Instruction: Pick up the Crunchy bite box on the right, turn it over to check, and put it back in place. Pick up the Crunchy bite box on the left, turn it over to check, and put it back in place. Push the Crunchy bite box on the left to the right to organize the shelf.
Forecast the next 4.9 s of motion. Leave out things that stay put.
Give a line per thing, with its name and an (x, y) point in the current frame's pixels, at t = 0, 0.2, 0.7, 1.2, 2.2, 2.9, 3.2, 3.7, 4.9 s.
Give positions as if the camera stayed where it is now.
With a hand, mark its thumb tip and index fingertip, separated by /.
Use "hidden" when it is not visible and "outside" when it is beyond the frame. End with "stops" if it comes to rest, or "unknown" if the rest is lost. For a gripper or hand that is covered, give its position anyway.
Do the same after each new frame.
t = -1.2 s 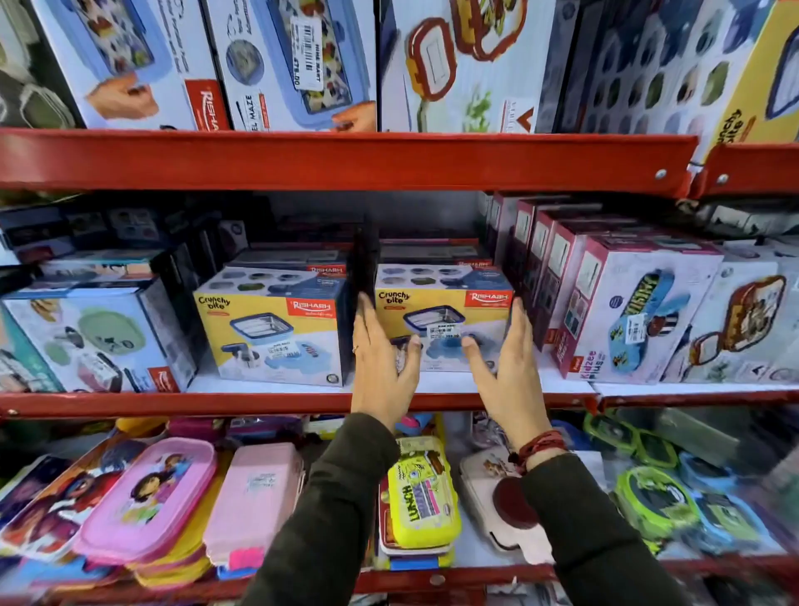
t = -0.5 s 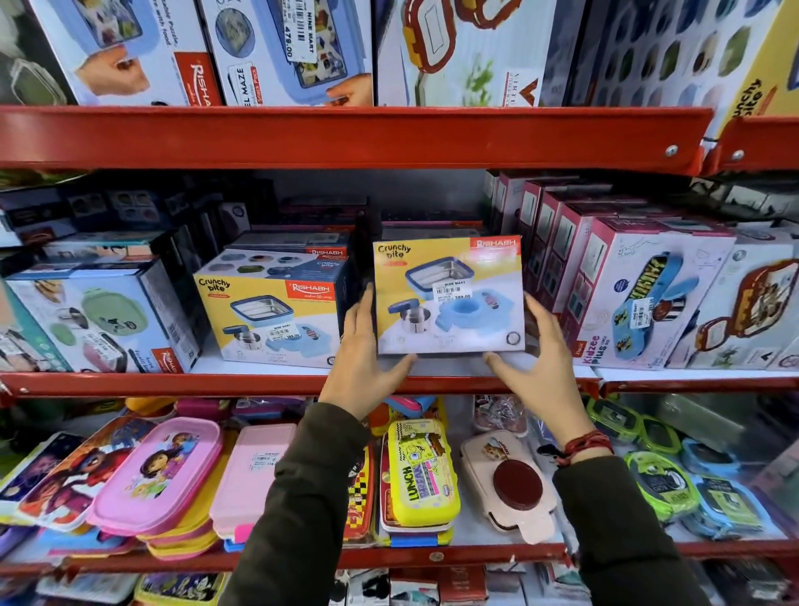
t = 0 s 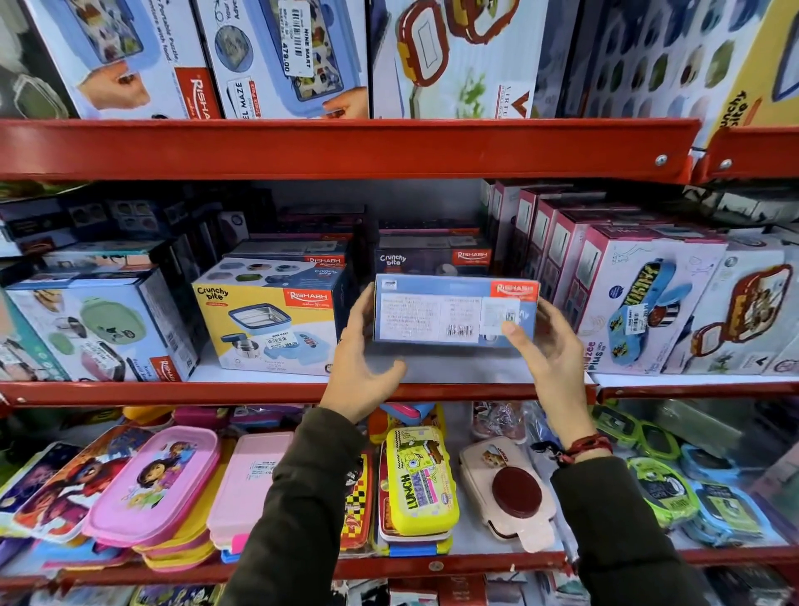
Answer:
Crunchy bite lunchbox carton: (456, 315) (448, 309) (444, 306) stops
left hand: (400, 355)/(376, 292) (380, 327)/(370, 299) (386, 316)/(371, 297) (337, 326)/(322, 300) (213, 362)/(194, 321) (227, 327)/(205, 294) (219, 308)/(203, 287) (168, 306)/(202, 291) (385, 309)/(366, 265)
right hand: (500, 329)/(522, 298) (491, 346)/(513, 302) (489, 324)/(506, 297) (436, 340)/(442, 318) (321, 356)/(340, 314) (332, 329)/(351, 298) (323, 318)/(348, 293) (350, 312)/(344, 304) (504, 298)/(513, 283)

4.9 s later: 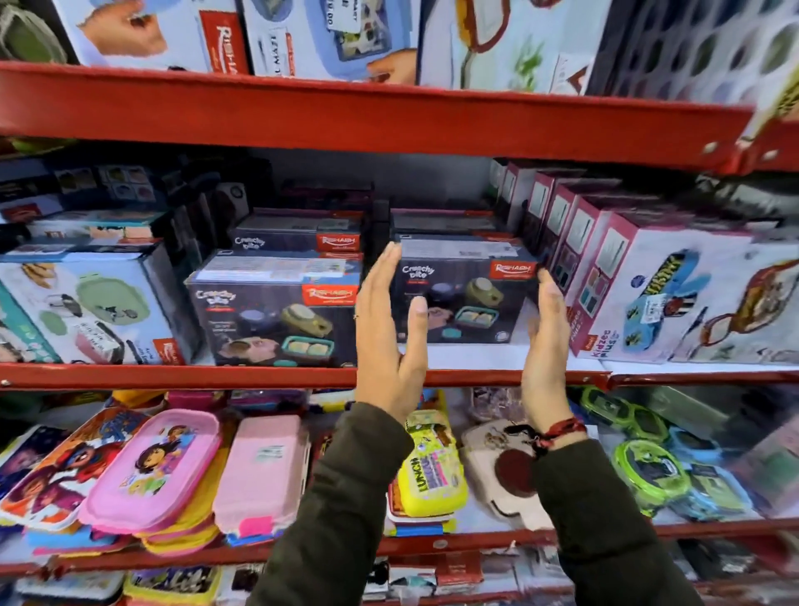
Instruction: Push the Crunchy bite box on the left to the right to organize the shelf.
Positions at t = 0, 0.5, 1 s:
Crunchy bite lunchbox carton: (466, 291) (467, 294) (478, 317)
left hand: (421, 295)/(401, 247) (419, 278)/(394, 265) (437, 307)/(398, 282)
right hand: (539, 285)/(542, 270) (563, 283)/(535, 273) (581, 311)/(554, 293)

